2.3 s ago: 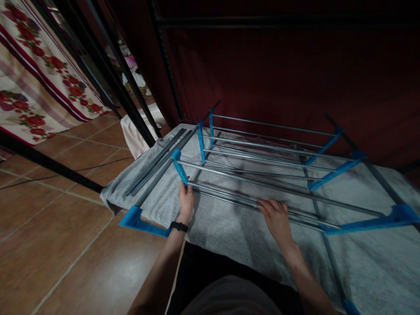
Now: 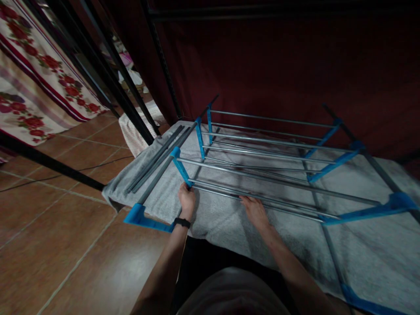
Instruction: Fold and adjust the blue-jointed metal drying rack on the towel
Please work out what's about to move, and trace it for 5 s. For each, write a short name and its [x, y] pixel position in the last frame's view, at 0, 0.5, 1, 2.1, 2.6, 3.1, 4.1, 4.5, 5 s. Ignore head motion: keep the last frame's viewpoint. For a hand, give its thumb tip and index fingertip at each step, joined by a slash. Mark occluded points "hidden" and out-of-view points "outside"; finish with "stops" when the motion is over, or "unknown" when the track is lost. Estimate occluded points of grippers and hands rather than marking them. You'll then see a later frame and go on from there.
blue-jointed metal drying rack: [261, 171] [261, 172] [259, 172] [255, 170] [256, 172] [252, 170] [254, 167] stops
right hand: [243, 202]/[238, 199] [244, 202]/[239, 198] [242, 202]/[238, 198] [323, 224]/[325, 215] [321, 232]/[324, 223] [318, 241]/[328, 234] [246, 177]/[238, 171] [242, 171]/[234, 172] [242, 167]/[236, 168]

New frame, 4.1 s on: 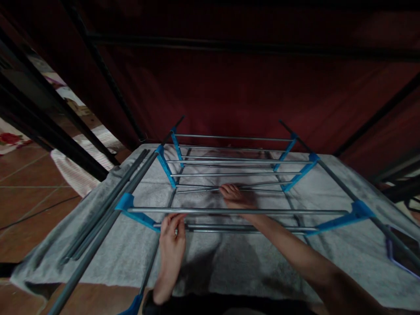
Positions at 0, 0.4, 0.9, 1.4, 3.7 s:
left hand: [181, 222]/[185, 217] [192, 206]/[193, 202] unknown
right hand: [227, 198]/[218, 192] [221, 192]/[214, 193] [221, 188]/[214, 189] [218, 186]/[214, 187] [230, 182]/[228, 183]

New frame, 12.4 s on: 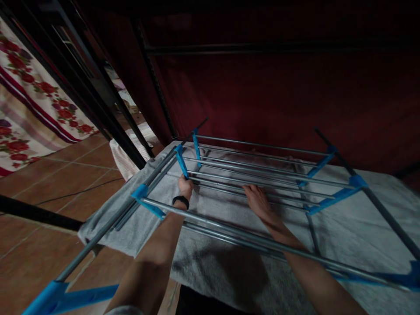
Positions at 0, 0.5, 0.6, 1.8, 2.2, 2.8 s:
right hand: [249, 194]/[242, 189] [248, 193]/[241, 189] [247, 193]/[241, 189] [247, 191]/[240, 186] [248, 196]/[237, 188] [291, 203]/[282, 198]

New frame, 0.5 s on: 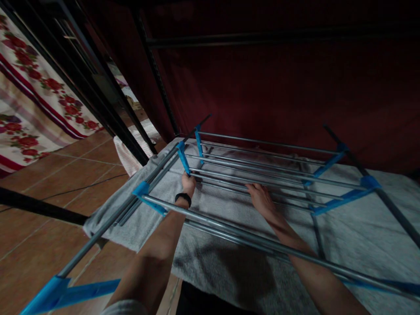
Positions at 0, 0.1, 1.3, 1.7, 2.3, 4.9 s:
right hand: [251, 192]/[244, 187] [250, 192]/[244, 187] [250, 190]/[243, 184] [250, 195]/[239, 186] [296, 203]/[287, 198] [214, 176]/[208, 171]

